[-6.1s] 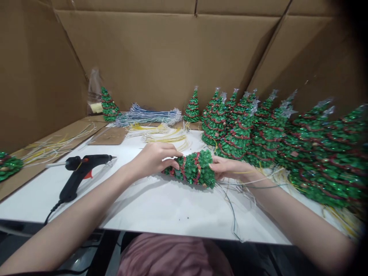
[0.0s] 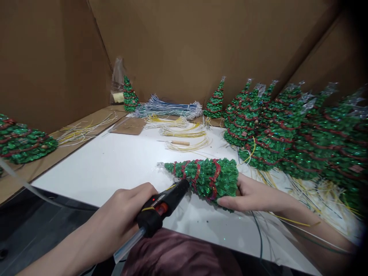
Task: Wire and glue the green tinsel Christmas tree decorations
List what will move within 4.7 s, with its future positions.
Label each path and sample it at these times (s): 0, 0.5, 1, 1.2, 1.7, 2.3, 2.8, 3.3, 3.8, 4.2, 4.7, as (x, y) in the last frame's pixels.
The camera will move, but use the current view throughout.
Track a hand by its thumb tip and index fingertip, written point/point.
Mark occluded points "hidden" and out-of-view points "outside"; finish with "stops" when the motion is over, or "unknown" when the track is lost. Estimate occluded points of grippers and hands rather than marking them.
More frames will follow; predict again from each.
black hot glue gun: (162, 207) (162, 206) (162, 206) (162, 206) (159, 208) (121, 159) (109, 149) (106, 153) stops
left hand: (151, 208)/(154, 212) (154, 206)/(149, 214) (151, 208)/(146, 214) (151, 208)/(146, 215) (152, 206)/(148, 214) (130, 170)/(122, 176) (120, 154)/(115, 150) (117, 164)/(102, 145) (172, 183)/(190, 175) stops
right hand: (216, 202)/(199, 179) (217, 202)/(199, 181) (217, 201)/(198, 176) (216, 200)/(199, 176) (218, 201)/(202, 179) (217, 194)/(205, 179) unknown

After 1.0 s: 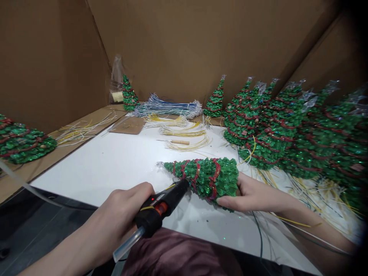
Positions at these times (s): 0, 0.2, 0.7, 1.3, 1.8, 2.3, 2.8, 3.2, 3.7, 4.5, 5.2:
black hot glue gun: (161, 206) (161, 206) (158, 207) (120, 159) (107, 148) (105, 153) stops
left hand: (151, 208)/(145, 214) (150, 208)/(145, 215) (151, 206)/(147, 214) (129, 170)/(122, 176) (119, 154)/(115, 150) (116, 164)/(100, 144) (171, 183)/(190, 174) (172, 183)/(189, 174) (172, 184)/(190, 175) (174, 186)/(192, 176) (174, 188)/(192, 178)

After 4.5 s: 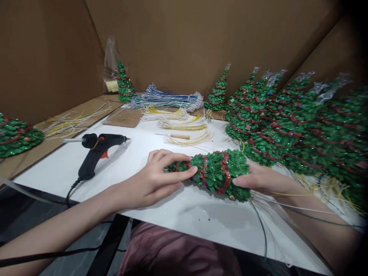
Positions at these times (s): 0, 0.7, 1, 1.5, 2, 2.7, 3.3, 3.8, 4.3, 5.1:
green Christmas tree decoration with wires: (217, 172) (217, 173) (216, 173) (217, 172) (217, 173) (217, 172) (227, 170) (237, 168) stops
left hand: (178, 183)/(198, 173) (179, 185)/(198, 174) (178, 184)/(198, 175) (178, 185)/(198, 173) (179, 186)/(198, 173) (179, 185)/(200, 176) (192, 181)/(211, 176) (200, 175)/(219, 173) (199, 175)/(218, 172) (199, 175)/(218, 168)
right hand: (232, 183)/(205, 166) (231, 183)/(204, 165) (231, 183)/(206, 164) (233, 184)/(207, 166) (233, 184)/(208, 170) (232, 183)/(204, 162) (242, 181)/(219, 169) (252, 178)/(229, 167) (252, 179)/(225, 158) (252, 179)/(222, 156)

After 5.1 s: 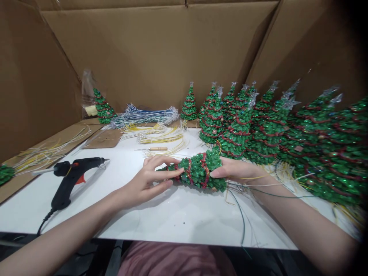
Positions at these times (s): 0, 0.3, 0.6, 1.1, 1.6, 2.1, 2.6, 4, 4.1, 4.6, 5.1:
right hand: (210, 177)/(191, 161) (209, 176)/(193, 163) (210, 177)/(192, 166) (209, 177)/(194, 165) (209, 176)/(194, 168) (209, 176)/(193, 166) (209, 176)/(193, 166) (210, 177)/(197, 170) stops

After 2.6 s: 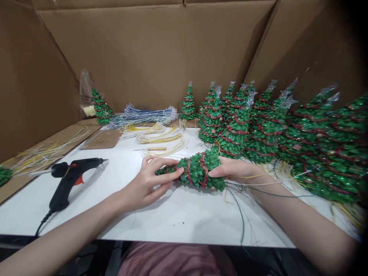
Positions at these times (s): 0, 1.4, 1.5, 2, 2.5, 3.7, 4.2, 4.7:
right hand: (208, 176)/(192, 165) (209, 176)/(196, 169) stops

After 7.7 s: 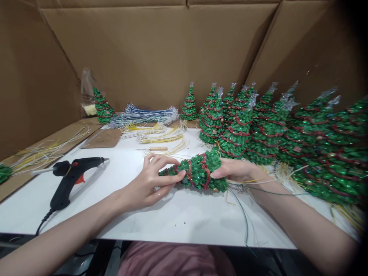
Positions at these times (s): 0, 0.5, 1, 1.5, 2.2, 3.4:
right hand: (211, 178)/(193, 167) (210, 178)/(193, 169) (211, 180)/(194, 171) (210, 179)/(197, 172) (213, 181)/(196, 170) (208, 182)/(198, 176)

